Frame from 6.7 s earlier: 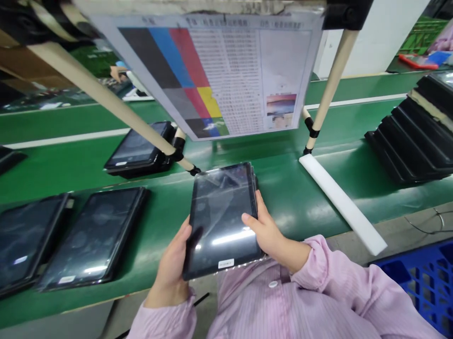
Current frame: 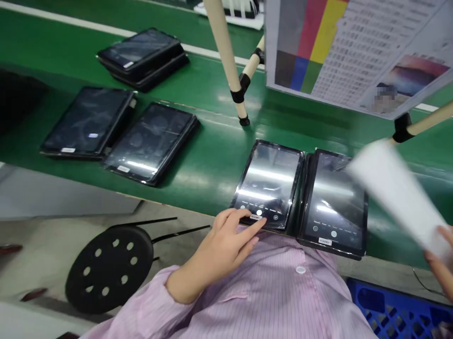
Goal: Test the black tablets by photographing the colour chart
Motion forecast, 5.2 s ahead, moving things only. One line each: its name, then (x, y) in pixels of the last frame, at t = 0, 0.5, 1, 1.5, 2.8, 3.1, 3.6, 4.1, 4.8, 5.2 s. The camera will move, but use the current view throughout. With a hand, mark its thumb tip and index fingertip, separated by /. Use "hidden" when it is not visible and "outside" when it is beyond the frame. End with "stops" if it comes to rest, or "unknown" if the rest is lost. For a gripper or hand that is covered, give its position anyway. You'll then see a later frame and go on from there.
white foam strip: hidden hidden hidden (399, 230) (408, 234) stops
black tablet with centre label: (269, 185) (269, 185) (269, 185) (269, 185) (269, 185) (262, 184) (264, 182) (311, 137) (338, 128) (307, 158)
left hand: (253, 234)/(264, 221) (251, 230)/(257, 216) (258, 251)/(270, 231) (320, 255)/(326, 241) (255, 226)/(253, 197) (240, 215)/(227, 174) (242, 182)/(245, 172) (229, 194)/(236, 160) (300, 218)/(230, 150) (237, 186)/(233, 146)

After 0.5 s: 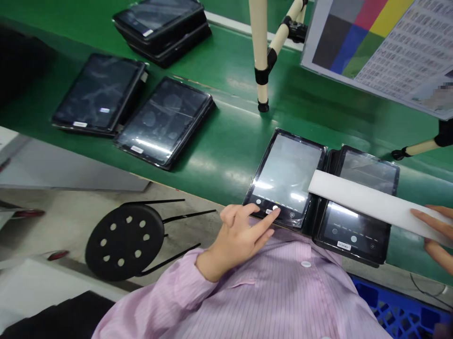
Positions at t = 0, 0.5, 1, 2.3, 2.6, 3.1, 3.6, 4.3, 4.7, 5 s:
white foam strip: hidden hidden (423, 242) (443, 256) stops
black tablet with centre label: (287, 179) (287, 179) (287, 179) (287, 179) (278, 177) (286, 178) (371, 135) (411, 127) (364, 161) (355, 174)
left hand: (268, 225)/(274, 211) (279, 250)/(291, 231) (340, 260)/(347, 246) (269, 221)/(269, 191) (254, 207)/(242, 164) (265, 176)/(266, 164) (272, 196)/(276, 154) (332, 224)/(283, 145) (274, 185)/(270, 137) (273, 193)/(264, 148)

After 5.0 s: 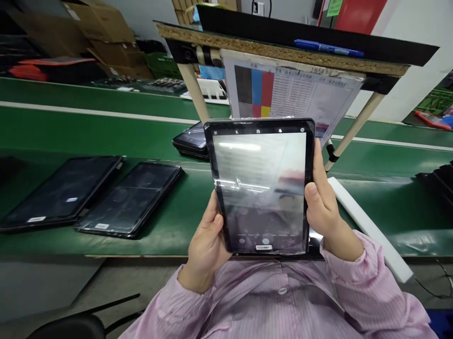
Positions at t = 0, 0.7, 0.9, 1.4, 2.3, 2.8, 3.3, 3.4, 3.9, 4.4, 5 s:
black tablet with centre label: (261, 186) (248, 211) (253, 204) stops
black tablet with centre label: (303, 212) (303, 212) (303, 212) (310, 211) (291, 160) (282, 155) (276, 163) (271, 169) (296, 195) (301, 215) (300, 215)
left hand: (221, 213)/(213, 189) (224, 211)/(224, 204) (271, 237)/(268, 215) (291, 228)/(279, 208) (274, 222)/(230, 179) (271, 220)/(218, 180) (236, 216)/(219, 180) (215, 206)/(216, 176) (258, 205)/(249, 186) (271, 212)/(271, 201) (239, 216)/(243, 207)
right hand: (306, 182)/(312, 138) (338, 213)/(335, 206) (338, 221)/(332, 213) (333, 201)/(327, 199) (331, 184)/(303, 173) (318, 178)/(289, 167) unknown

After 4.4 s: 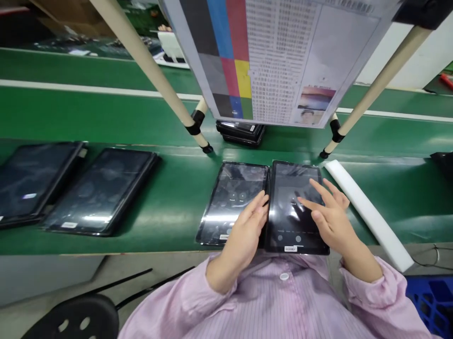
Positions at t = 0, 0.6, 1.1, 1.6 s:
left hand: (262, 206)/(263, 191) (227, 208)/(232, 197) (235, 213)/(246, 204) (268, 221)/(270, 199)
right hand: (311, 209)/(296, 200) (324, 210)/(310, 201) (331, 210)/(315, 205) (333, 204)/(326, 189)

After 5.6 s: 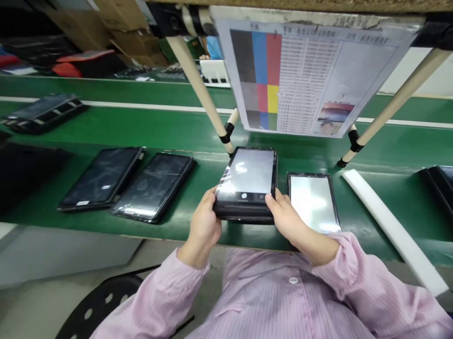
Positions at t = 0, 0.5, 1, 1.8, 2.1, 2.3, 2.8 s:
white foam strip: (394, 231) (380, 213) (333, 201) (326, 197) (353, 212) (391, 230) (397, 235)
black tablet with corner label: (248, 179) (249, 202) (252, 199) stops
left hand: (215, 190)/(221, 186) (208, 222)/(218, 213) (217, 228)/(223, 209) (251, 264)/(263, 241) (303, 255)/(309, 241) (306, 255)/(312, 242) (300, 260)/(305, 248)
right hand: (264, 193)/(268, 189) (375, 212)/(387, 197) (350, 216)/(337, 198) (342, 208)/(327, 192) (358, 218)/(346, 205) (392, 236)/(381, 223) (401, 240)/(390, 228)

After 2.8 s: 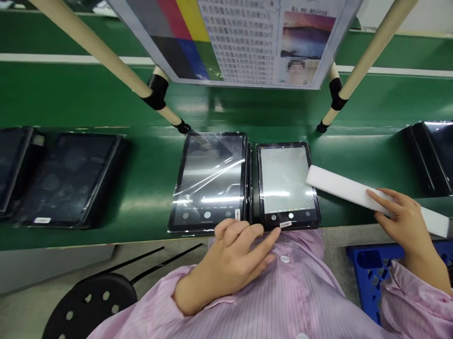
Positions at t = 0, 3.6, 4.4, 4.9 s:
black tablet with corner label: (210, 182) (215, 180) (208, 167) (238, 118)
left hand: (269, 248)/(277, 232) (189, 221)/(172, 186) (119, 239)/(136, 193) (216, 222)/(121, 164)
right hand: (378, 204)/(369, 193) (324, 220)/(311, 214) (262, 191)/(267, 146) (294, 149)/(253, 140)

